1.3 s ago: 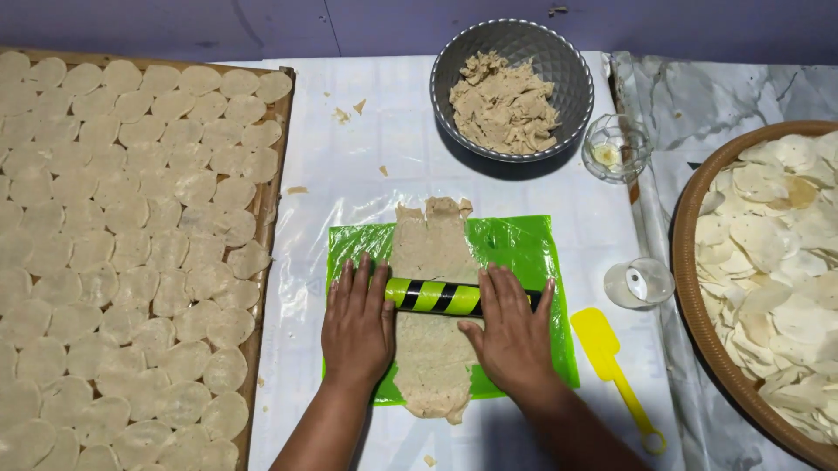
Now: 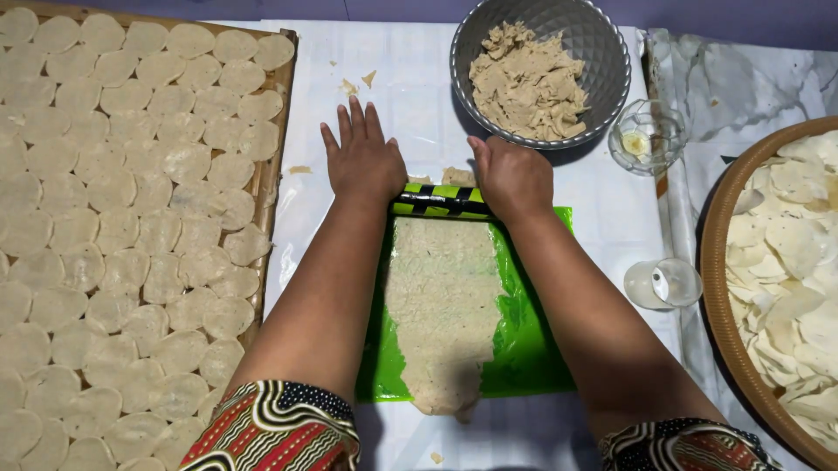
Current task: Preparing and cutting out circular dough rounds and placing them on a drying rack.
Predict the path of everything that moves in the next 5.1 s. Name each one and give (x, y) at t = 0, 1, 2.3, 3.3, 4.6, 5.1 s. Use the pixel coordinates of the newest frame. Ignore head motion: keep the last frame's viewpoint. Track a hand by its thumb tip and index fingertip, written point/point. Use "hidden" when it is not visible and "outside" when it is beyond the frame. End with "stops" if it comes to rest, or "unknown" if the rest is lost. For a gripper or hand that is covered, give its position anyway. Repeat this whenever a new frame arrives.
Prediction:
green and black striped rolling pin: (441, 201) (465, 301) (479, 412) (333, 308) (327, 324) (324, 318)
yellow plastic spatula: (641, 371) (641, 371) (641, 371) (636, 404) (608, 445) (537, 266)
left hand: (390, 138)/(368, 107) (421, 243)/(387, 196) (439, 408)/(423, 354) (344, 396)/(304, 367) (351, 407)/(339, 374) (348, 404)/(334, 369)
right hand: (468, 146)/(491, 165) (501, 247)/(509, 219) (518, 398)/(531, 347) (638, 440)/(662, 385) (583, 448)/(565, 446) (530, 282)/(520, 271)

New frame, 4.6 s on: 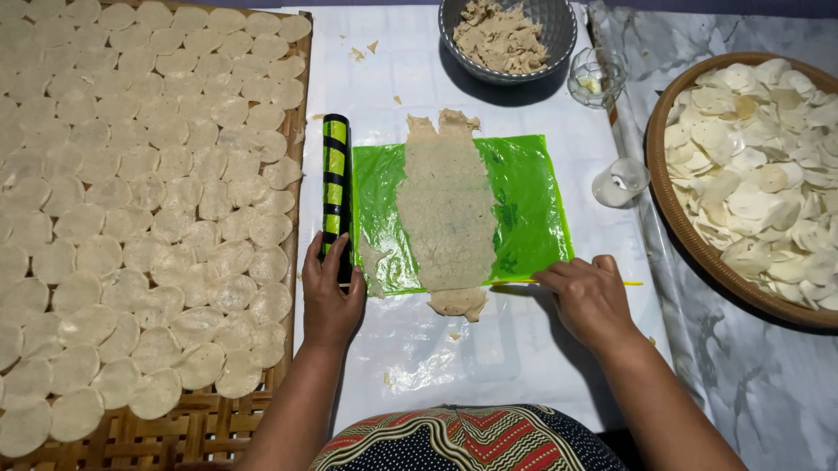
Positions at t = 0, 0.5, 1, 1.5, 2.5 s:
yellow plastic spatula: (566, 281) (500, 160) (456, 142) (538, 135) (433, 97)
right hand: (546, 282)/(533, 285) (492, 159)/(484, 152) (429, 134)/(437, 133) (521, 124)/(516, 122) (414, 103)/(429, 99)

